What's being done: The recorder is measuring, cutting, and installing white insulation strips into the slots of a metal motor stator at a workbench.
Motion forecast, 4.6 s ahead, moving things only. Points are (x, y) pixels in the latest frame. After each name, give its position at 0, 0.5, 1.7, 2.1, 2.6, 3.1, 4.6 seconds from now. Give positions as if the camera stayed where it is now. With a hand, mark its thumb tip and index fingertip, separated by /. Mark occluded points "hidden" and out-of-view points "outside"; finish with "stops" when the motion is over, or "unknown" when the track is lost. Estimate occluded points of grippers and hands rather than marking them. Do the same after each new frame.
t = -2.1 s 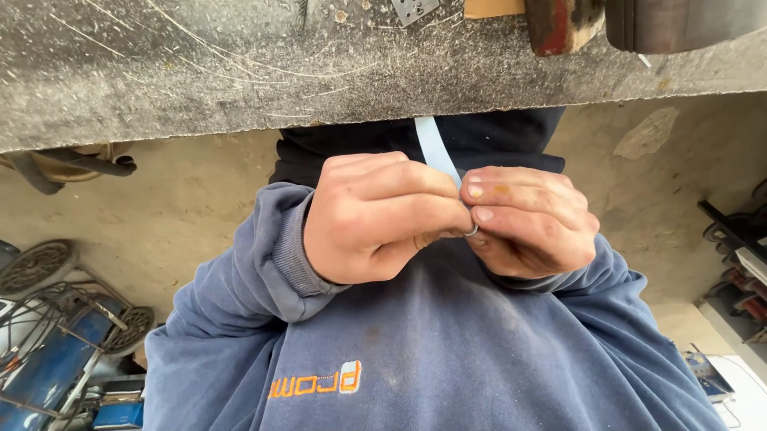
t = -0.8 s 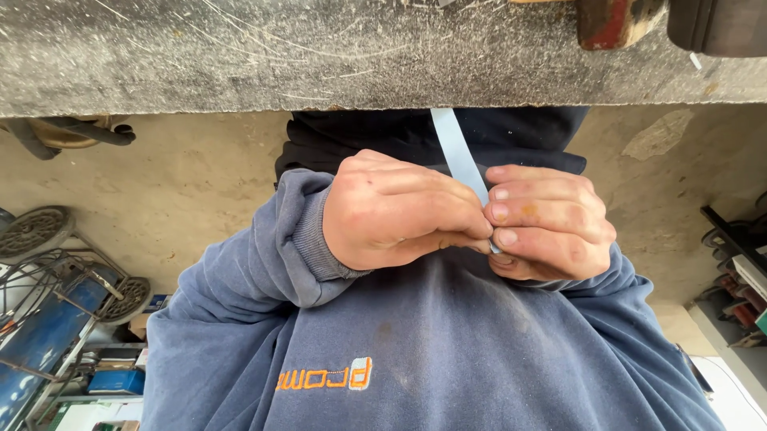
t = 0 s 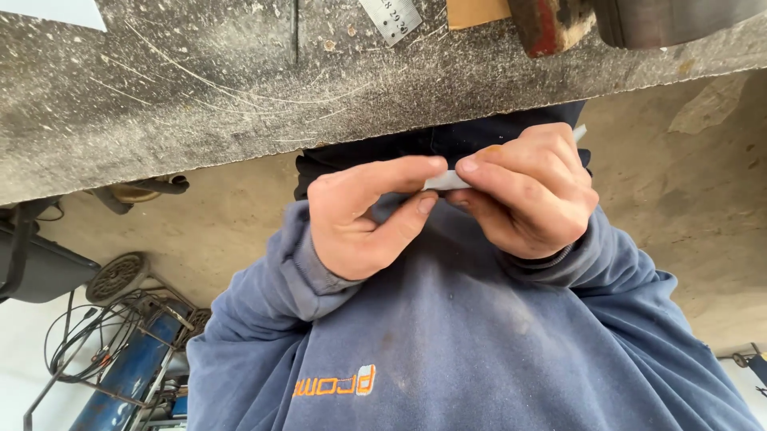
white insulation strip: (461, 178) (449, 168) (454, 172) (450, 185) (441, 181) (444, 212) (467, 179)
left hand: (429, 195)/(428, 163) (432, 173)/(432, 157) (436, 176)/(439, 163) (419, 189)/(424, 180) (438, 181)/(430, 158) (416, 208)/(413, 193) (460, 186)/(466, 151)
right hand: (445, 186)/(469, 163) (445, 167)/(455, 151) (454, 178)/(458, 157) (452, 192)/(463, 168) (452, 198)/(447, 173) (458, 215)/(455, 196) (471, 184)/(481, 165)

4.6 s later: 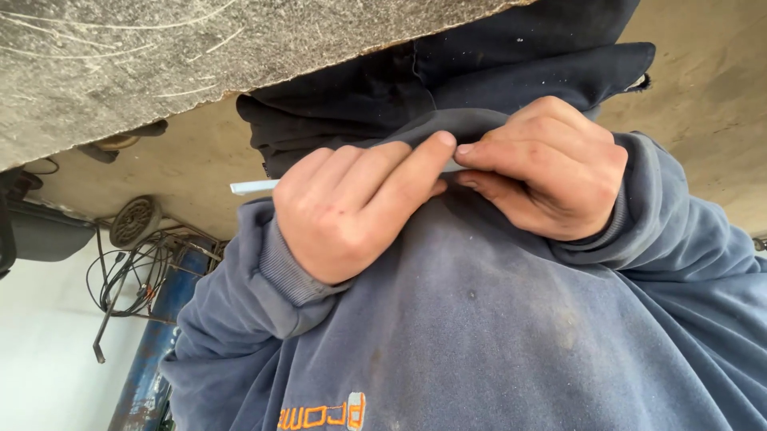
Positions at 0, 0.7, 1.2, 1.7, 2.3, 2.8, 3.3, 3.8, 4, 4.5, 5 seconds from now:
white insulation strip: (446, 171) (377, 164) (387, 166) (457, 155) (472, 150) (396, 168) (381, 173) (393, 164) (400, 166) (399, 171) (444, 171)
left hand: (436, 184)/(438, 135) (414, 169)/(433, 139) (412, 166)/(429, 141) (399, 178)/(423, 141) (401, 191)/(393, 154) (390, 174)/(375, 150) (376, 174)/(364, 160) (387, 174)/(374, 154) (387, 180)/(379, 154) (379, 181)/(381, 163) (366, 187)/(364, 182)
right hand: (456, 170)/(466, 148) (449, 147)/(454, 131) (451, 149)/(453, 136) (506, 147)/(504, 133) (422, 178)/(421, 154) (400, 168)/(400, 149) (408, 170)/(395, 154) (403, 169)/(395, 147) (406, 175)/(399, 148) (407, 172)/(405, 152) (468, 163)/(480, 146)

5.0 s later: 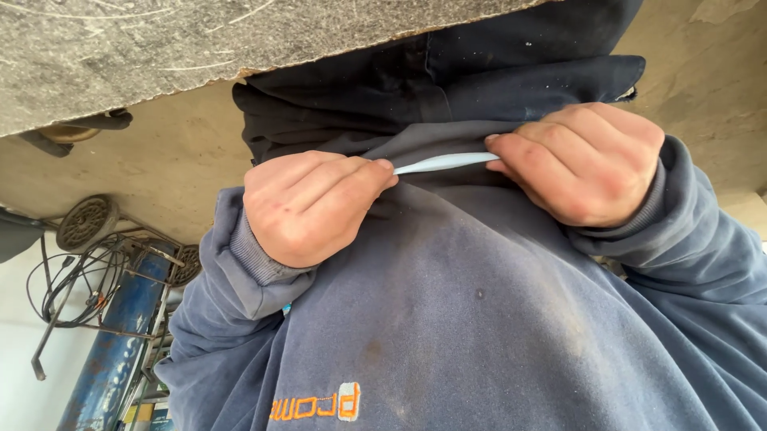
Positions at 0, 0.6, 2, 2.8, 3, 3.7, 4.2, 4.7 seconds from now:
white insulation strip: (461, 159) (455, 170) (396, 172) (362, 156) (357, 160) (366, 152) (363, 153) (359, 153)
left hand: (381, 173)/(383, 167) (425, 175)/(434, 147) (427, 178)/(444, 147) (441, 163)/(433, 137) (441, 164)/(443, 136) (434, 164)/(455, 141) (447, 147)/(451, 133) (445, 148)/(445, 143)
right hand: (483, 153)/(498, 137) (466, 158)/(460, 139) (471, 156)/(480, 130) (474, 147)/(477, 126) (465, 149)/(472, 128) (464, 155)/(473, 132) (458, 143)/(468, 126) (460, 145)/(465, 133)

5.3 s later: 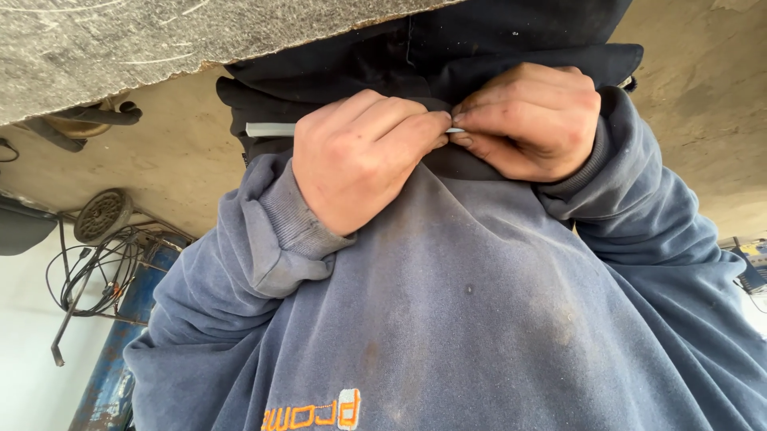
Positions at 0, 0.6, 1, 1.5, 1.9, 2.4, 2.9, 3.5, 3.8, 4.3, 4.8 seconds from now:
white insulation strip: (356, 131) (352, 138) (347, 138) (343, 140) (360, 137) (384, 147) (440, 187) (484, 171) (527, 153) (611, 115) (714, 111)
left hand: (431, 140)/(439, 121) (408, 141)/(427, 117) (424, 145)/(427, 114) (417, 121)/(426, 113) (422, 127)/(434, 113) (435, 150)/(454, 133) (451, 195)/(453, 181) (418, 149)/(430, 137) (421, 175)/(425, 147) (525, 156)/(544, 110) (570, 157)/(605, 122)
right hand: (455, 131)/(464, 117) (449, 132)/(455, 111) (446, 132)/(453, 110) (442, 122)/(448, 107) (447, 125)/(460, 102) (456, 159)/(474, 139) (471, 219)/(495, 204) (510, 195)/(543, 172) (597, 147)/(623, 129) (547, 104)/(570, 87) (611, 112)/(628, 85)

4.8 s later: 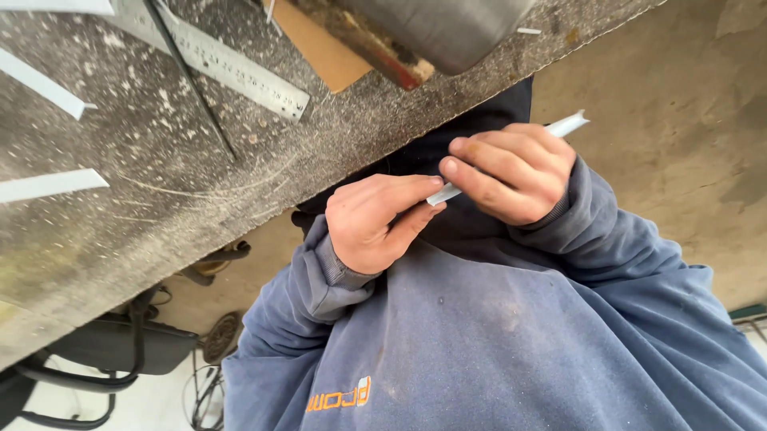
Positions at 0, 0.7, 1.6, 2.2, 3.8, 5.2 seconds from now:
white insulation strip: (509, 158) (561, 123) (649, 80) (581, 96) (498, 61) (501, 67)
cylindrical metal motor stator: (437, 22) (437, 22) (437, 22) (437, 22) (373, 6) (384, 0)
left hand: (440, 205)/(435, 185) (437, 145)/(444, 131) (447, 152)/(456, 140) (449, 150)/(457, 138) (449, 9)/outside (458, 16)/outside
right hand: (461, 172)/(449, 160) (486, 150)/(477, 131) (514, 65)/(526, 43) (510, 61)/(526, 43) (513, 77)/(523, 42) (539, 104)/(553, 72)

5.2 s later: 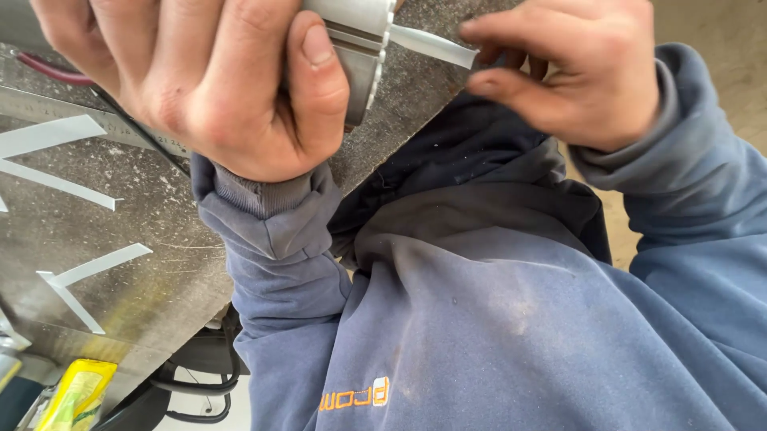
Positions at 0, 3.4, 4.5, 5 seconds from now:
cylindrical metal motor stator: (258, 24) (260, 35) (221, 57) (235, 65)
left hand: (293, 35)/outside (284, 50)/outside (51, 82)/outside unknown

